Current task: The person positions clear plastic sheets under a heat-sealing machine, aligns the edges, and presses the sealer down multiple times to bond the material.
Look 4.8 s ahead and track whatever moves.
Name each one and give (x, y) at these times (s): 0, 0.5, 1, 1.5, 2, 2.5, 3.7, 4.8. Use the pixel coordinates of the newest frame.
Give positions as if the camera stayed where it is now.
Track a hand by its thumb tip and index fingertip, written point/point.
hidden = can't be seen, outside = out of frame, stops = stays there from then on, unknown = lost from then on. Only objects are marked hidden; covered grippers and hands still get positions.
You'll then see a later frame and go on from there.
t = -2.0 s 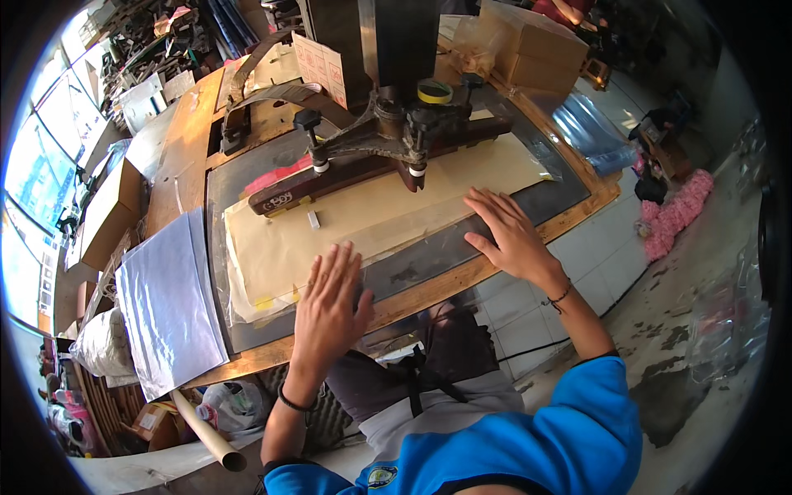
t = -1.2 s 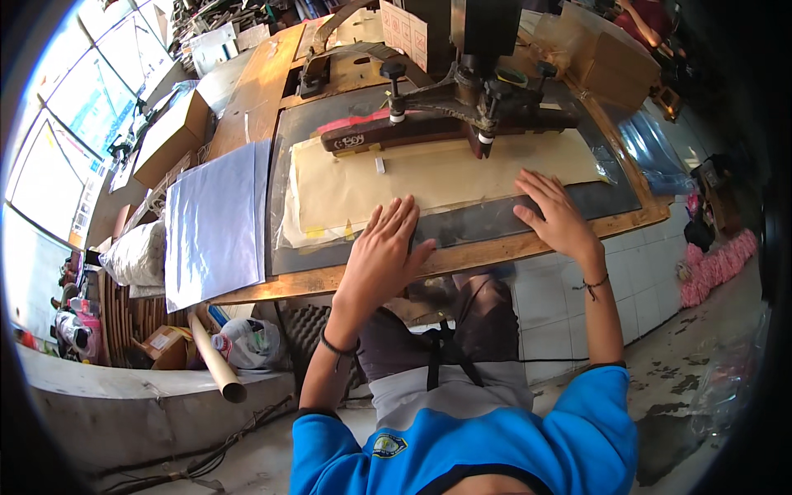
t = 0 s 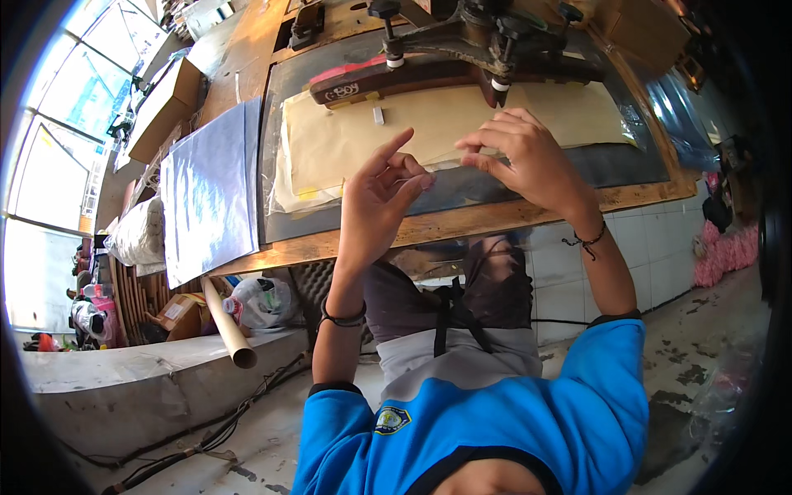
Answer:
clear plastic sheet: (455, 210) (450, 215) (451, 219) (454, 217) (457, 217) (463, 203) (488, 195) (496, 188)
left hand: (427, 180)/(411, 133) (413, 171)/(428, 155) (432, 175)/(432, 169) (430, 176)/(434, 167) (436, 176)/(434, 167) (382, 166)/(370, 169) (435, 191)/(416, 145) (399, 180)/(351, 142)
right hand: (467, 162)/(465, 141) (465, 181)/(466, 165) (473, 183)/(470, 167) (473, 181)/(470, 165) (478, 176)/(483, 163) (550, 153)/(551, 144) (552, 166)/(550, 129) (598, 154)/(608, 114)

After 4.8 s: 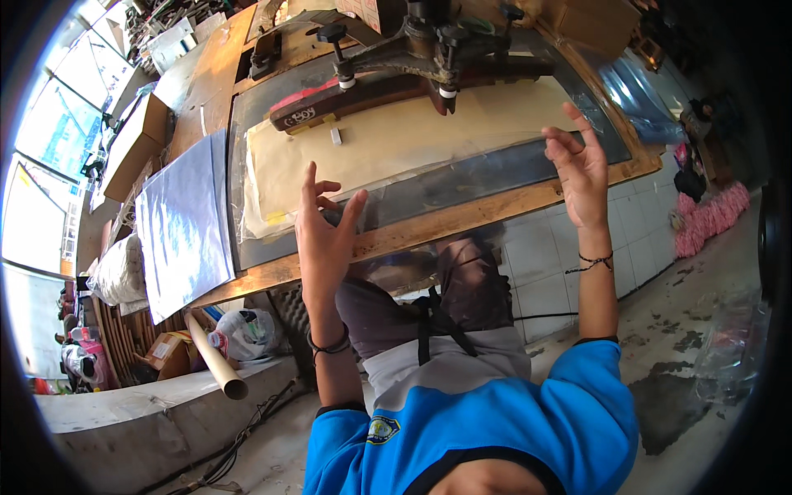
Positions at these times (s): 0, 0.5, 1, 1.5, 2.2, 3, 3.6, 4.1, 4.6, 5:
clear plastic sheet: (455, 192) (455, 188) (442, 176) (448, 173) (451, 177) (445, 170) (443, 178) (439, 177) (445, 177) (446, 171)
left hand: (361, 196)/(314, 165) (376, 170)/(355, 142) (416, 184)/(387, 153) (421, 185)/(388, 147) (392, 204)/(371, 170) (386, 179)/(364, 147) (382, 196)/(366, 170) stops
right hand: (553, 145)/(559, 106) (531, 138)/(533, 118) (484, 177)/(486, 138) (482, 147)/(484, 119) (516, 157)/(514, 138) (500, 131)/(495, 116) (506, 149)/(500, 125) stops

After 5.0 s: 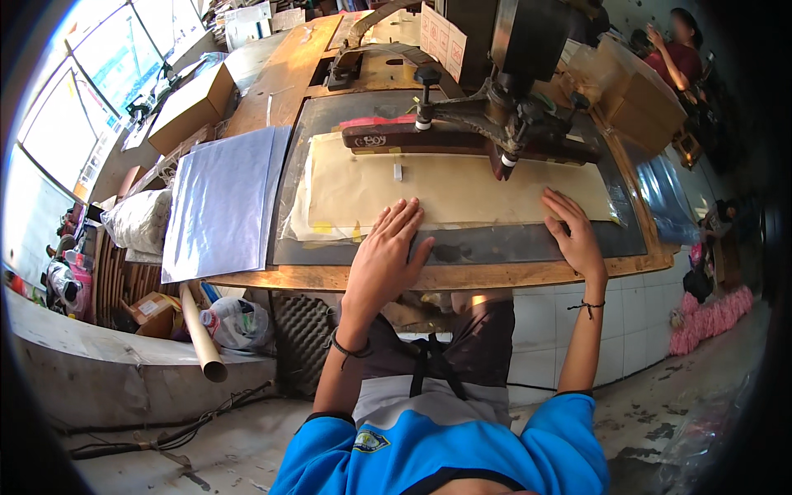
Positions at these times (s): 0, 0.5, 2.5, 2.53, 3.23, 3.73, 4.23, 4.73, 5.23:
clear plastic sheet: (485, 230) (484, 229) (484, 236) (484, 236) (486, 234) (491, 242) stops
left hand: (428, 240)/(419, 211) (425, 243)/(421, 218) (418, 241)/(418, 219) (416, 241)/(416, 219) (398, 233)/(398, 217) (423, 249)/(424, 233) stops
right hand: (544, 219)/(545, 197) (548, 221)/(547, 199) (563, 213)/(556, 200) (565, 213)/(556, 200) (578, 211)/(566, 205) (574, 211)/(564, 205) (567, 211)/(560, 208) stops

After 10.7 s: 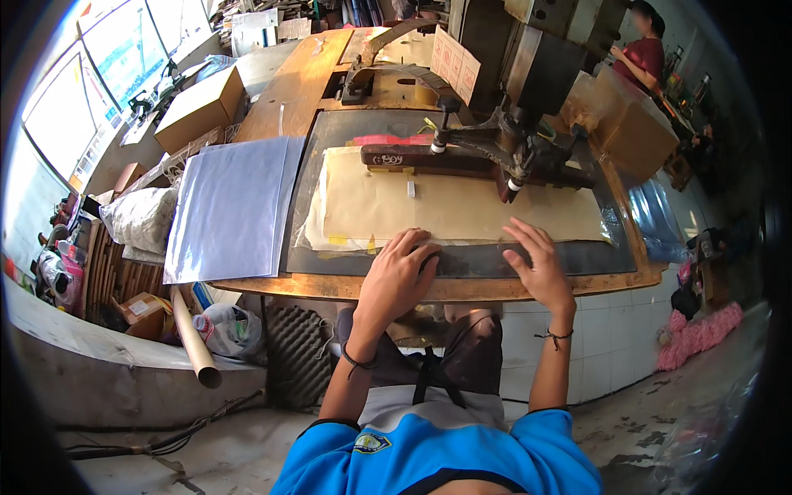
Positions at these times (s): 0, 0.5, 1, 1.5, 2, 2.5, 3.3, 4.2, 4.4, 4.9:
clear plastic sheet: (485, 257) (480, 257) (477, 259) (479, 259) (478, 258) (477, 259) (484, 273) (488, 250) (488, 244) (503, 224)
left hand: (434, 262)/(435, 248) (434, 258)/(435, 243) (432, 258)/(431, 243) (432, 256)/(432, 243) (432, 255)/(432, 242) (432, 259)/(433, 241) (462, 257)/(457, 244) (601, 391)/(596, 386) (584, 371)/(606, 345) (491, 248)/(486, 199)
right hand: (508, 251)/(510, 229) (493, 258)/(497, 225) (494, 259)/(497, 228) (496, 256)/(499, 225) (507, 254)/(506, 228) (501, 300)/(508, 263) (520, 265)/(528, 256) (549, 266)/(555, 243) (555, 258)/(559, 234) (534, 237)/(540, 211)

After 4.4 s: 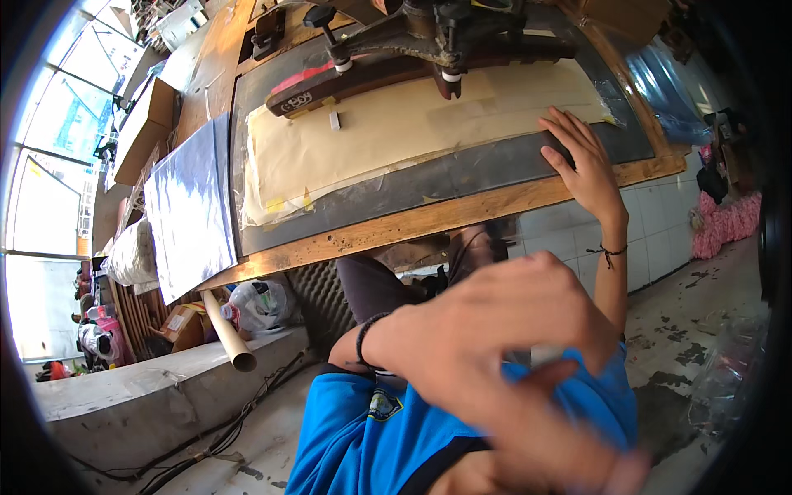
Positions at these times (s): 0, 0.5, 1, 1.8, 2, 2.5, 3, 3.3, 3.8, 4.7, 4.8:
clear plastic sheet: (455, 151) (465, 123) (464, 125) (463, 123) (462, 123) (458, 128) (460, 130) (464, 127) (461, 130) stops
left hand: (560, 355)/(594, 322) (455, 156)/(433, 100) (457, 148)/(434, 93) (460, 145)/(447, 102) (455, 143)/(445, 105) (462, 159)/(446, 104) (466, 161)/(448, 102) (471, 161)/(451, 104) (467, 161)/(448, 104) stops
right hand: (542, 152)/(542, 121) (509, 131)/(511, 97) (511, 128)/(511, 93) (519, 131)/(518, 89) (529, 144)/(519, 99) (578, 165)/(534, 116) (575, 160)/(531, 115) (576, 159)/(533, 116) (575, 161)/(529, 114) stops

